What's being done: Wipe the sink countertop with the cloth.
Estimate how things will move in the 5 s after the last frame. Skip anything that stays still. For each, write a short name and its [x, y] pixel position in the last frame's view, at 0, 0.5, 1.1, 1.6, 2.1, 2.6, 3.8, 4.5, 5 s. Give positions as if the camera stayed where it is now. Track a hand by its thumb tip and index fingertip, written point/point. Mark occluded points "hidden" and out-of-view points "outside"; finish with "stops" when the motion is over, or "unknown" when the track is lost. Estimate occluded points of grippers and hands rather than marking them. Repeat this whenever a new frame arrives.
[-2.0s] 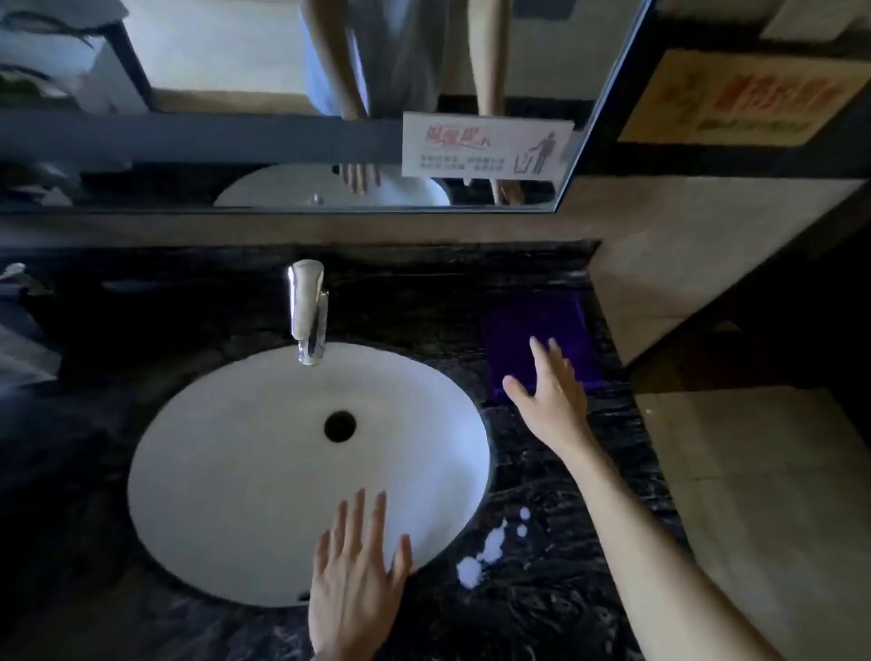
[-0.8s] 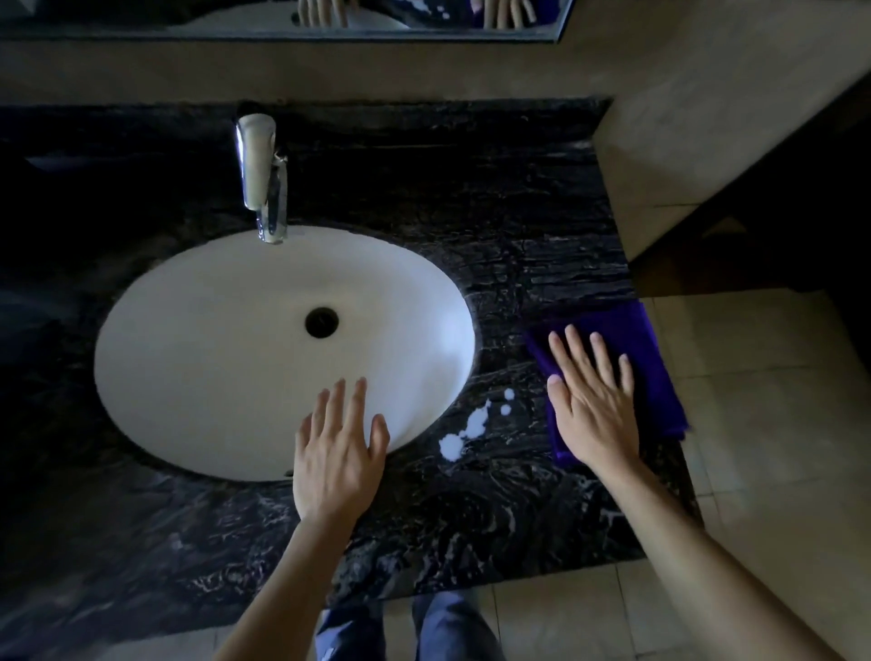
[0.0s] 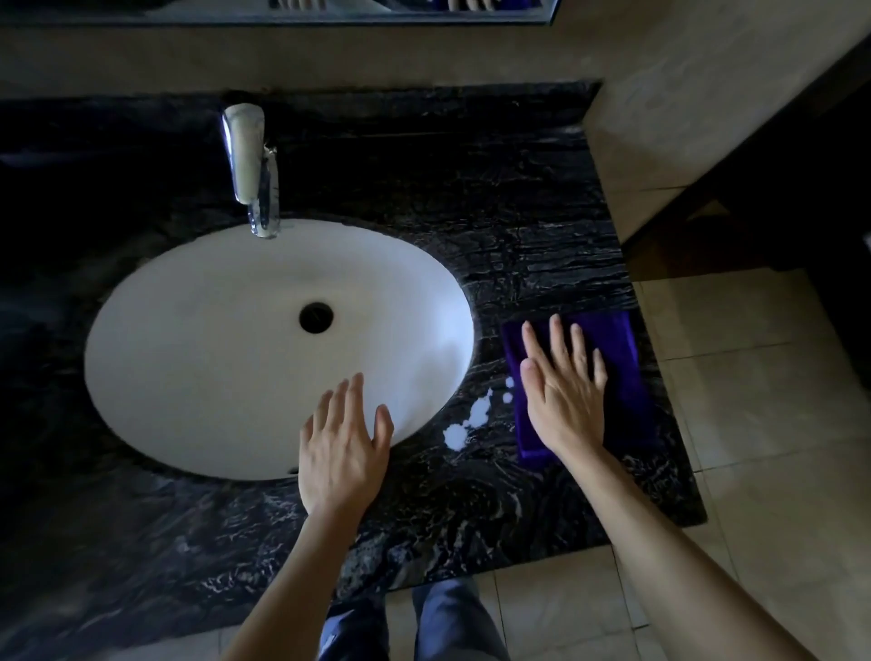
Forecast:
purple cloth: [578, 387] [494, 460] [543, 424] [476, 488] [340, 535] [141, 539] [93, 280] [108, 494] [370, 532]
left hand: [382, 405]/[356, 379] [371, 405]/[347, 383] [374, 415]/[357, 402] [347, 429]/[342, 406] [64, 508]/[63, 470] [1, 514]/[11, 468] outside outside [213, 511]/[222, 468]
right hand: [528, 360]/[530, 326] [435, 468]/[425, 421] [480, 422]/[484, 373] [418, 497]/[413, 441] [290, 533]/[305, 469] [69, 561]/[64, 498] [31, 260]/[52, 219] [45, 525]/[38, 468] [328, 516]/[346, 465]

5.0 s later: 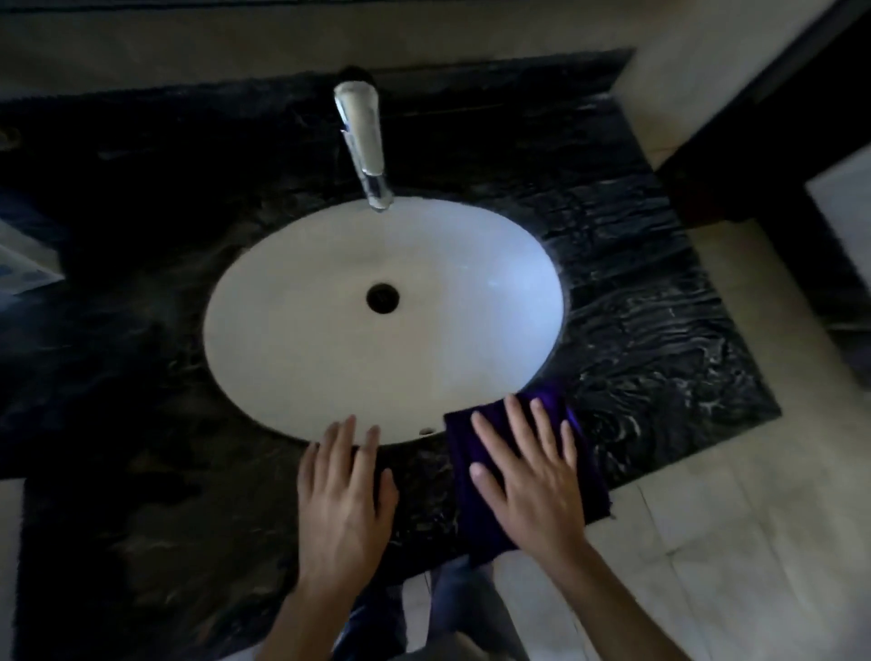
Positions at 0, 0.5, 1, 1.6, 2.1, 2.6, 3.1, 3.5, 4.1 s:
purple cloth: [525, 467] [708, 382] [602, 432] [679, 290] [619, 324] [628, 230] [592, 226] [594, 220] [536, 437]
left hand: [382, 472]/[370, 436] [530, 427]/[504, 387] [529, 419]/[500, 389] [581, 353]/[555, 327] [598, 341]/[549, 313] [583, 339]/[542, 313] [580, 341]/[548, 321] [572, 329]/[540, 317] [399, 376]/[390, 370]
right hand: [477, 463]/[482, 416] [686, 347]/[707, 327] [550, 409]/[563, 369] [644, 263]/[658, 238] [563, 339]/[559, 295] [579, 222]/[582, 188] [546, 222]/[541, 184] [552, 221]/[548, 186] [481, 481]/[464, 419]

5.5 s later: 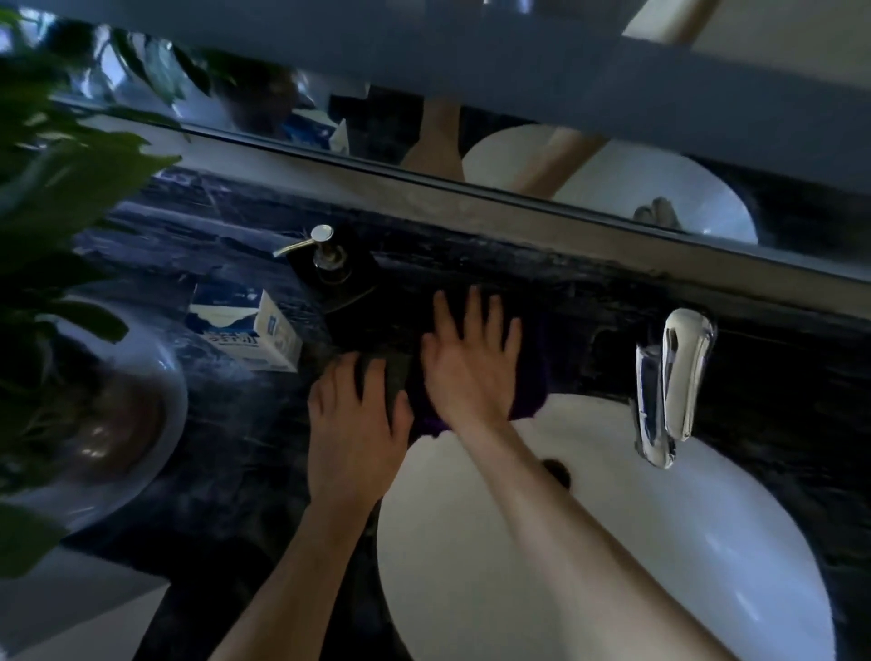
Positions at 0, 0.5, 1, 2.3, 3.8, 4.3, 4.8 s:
purple cloth: [479, 371] [542, 366] [571, 392] [761, 416] outside outside [829, 496]
left hand: [391, 393]/[372, 365] [395, 393]/[369, 367] [397, 399]/[369, 372] [550, 359]/[517, 316] outside/[797, 619] outside/[836, 604] outside/[816, 605]
right hand: [432, 334]/[447, 296] [500, 326]/[519, 296] [551, 400]/[550, 359] [728, 374]/[741, 352] outside outside [790, 501]/[768, 445]

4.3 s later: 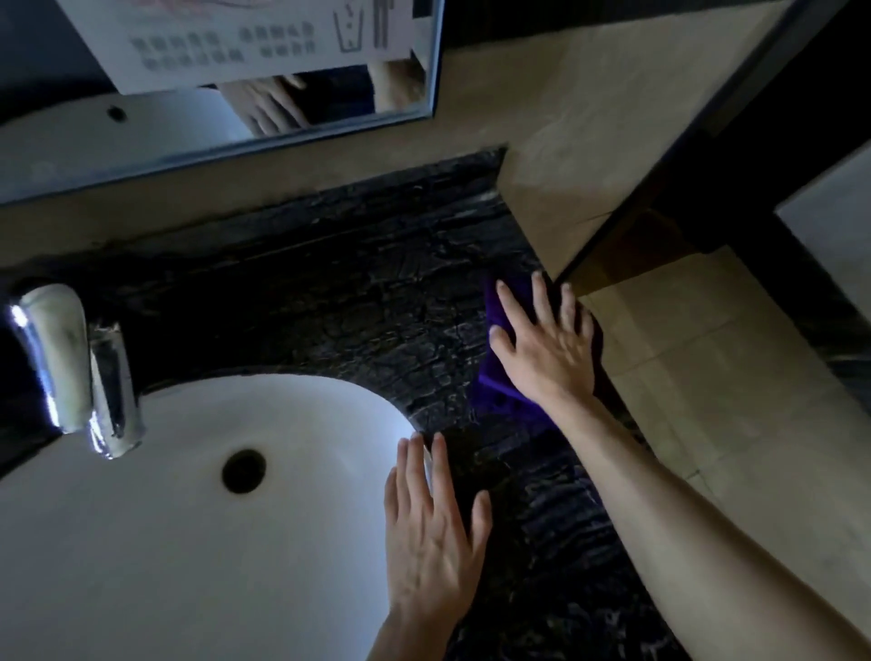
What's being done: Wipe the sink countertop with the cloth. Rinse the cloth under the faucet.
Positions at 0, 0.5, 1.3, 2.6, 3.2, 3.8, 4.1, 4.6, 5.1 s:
purple cloth: [536, 349] [398, 353] [397, 317] [623, 592] [568, 557] [510, 466] [497, 415] [489, 403] [489, 398]
left hand: [475, 489]/[429, 441] [471, 499]/[426, 449] [473, 489]/[431, 441] [478, 487]/[437, 435] [420, 591]/[395, 540] [449, 594]/[427, 543] [433, 575]/[421, 537] [17, 406]/[69, 422] [40, 385]/[75, 412]
right hand: [495, 331]/[507, 288] [364, 379]/[335, 340] [358, 323]/[343, 282] [571, 585]/[570, 521] [522, 556]/[519, 494] [454, 468]/[446, 413] [442, 413]/[438, 360] stops

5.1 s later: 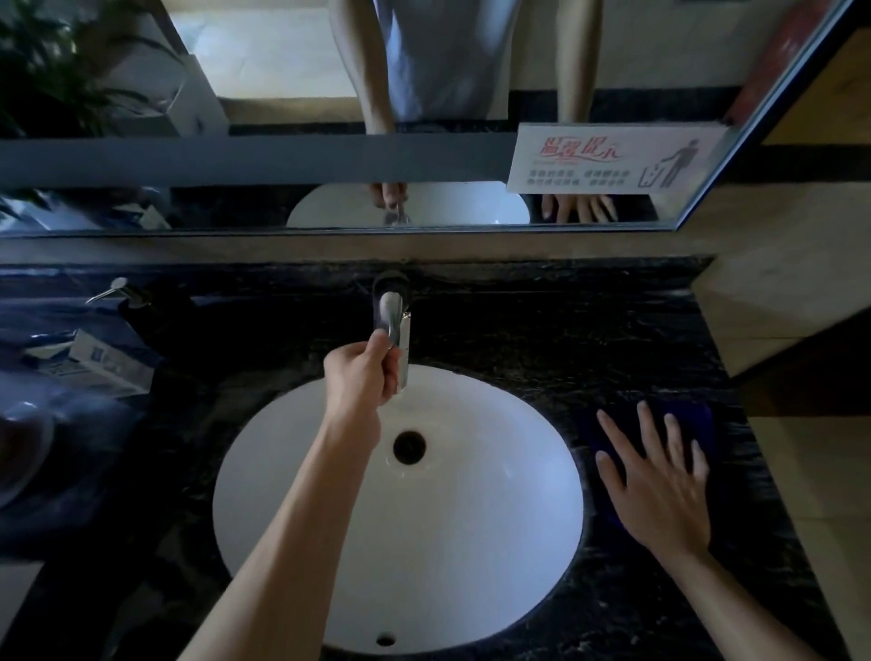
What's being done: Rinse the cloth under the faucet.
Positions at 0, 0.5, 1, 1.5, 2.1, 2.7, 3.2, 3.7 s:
purple cloth: [651, 461] [643, 481] [453, 489] [398, 435] [408, 425] [440, 414] [430, 410] [443, 427]
left hand: [383, 335]/[399, 357] [372, 405]/[385, 409] [393, 489]/[410, 495] [369, 421]/[380, 414] [373, 418]/[356, 402] [403, 414]/[409, 397] [391, 411]/[389, 404] [400, 407]/[413, 403]
right hand: [604, 457]/[610, 415] [579, 482]/[628, 442] [478, 465]/[470, 448] [421, 416]/[423, 407] [461, 408]/[466, 387] [494, 403]/[478, 380] [474, 409]/[469, 398] [490, 394]/[483, 392]

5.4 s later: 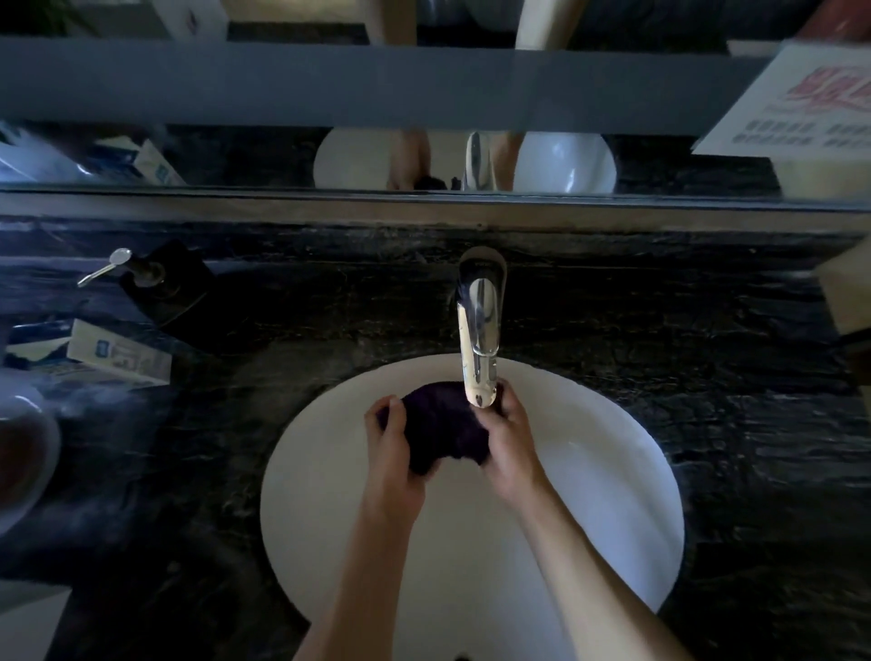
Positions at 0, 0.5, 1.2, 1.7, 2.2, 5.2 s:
purple cloth: [444, 423] [468, 412] [456, 431] [500, 418] [515, 420] [472, 469]
right hand: [468, 401]/[468, 376] [450, 396]/[459, 396] [493, 385]/[483, 400] [553, 378]/[538, 378] [556, 389]/[548, 385] [463, 389]/[471, 397]

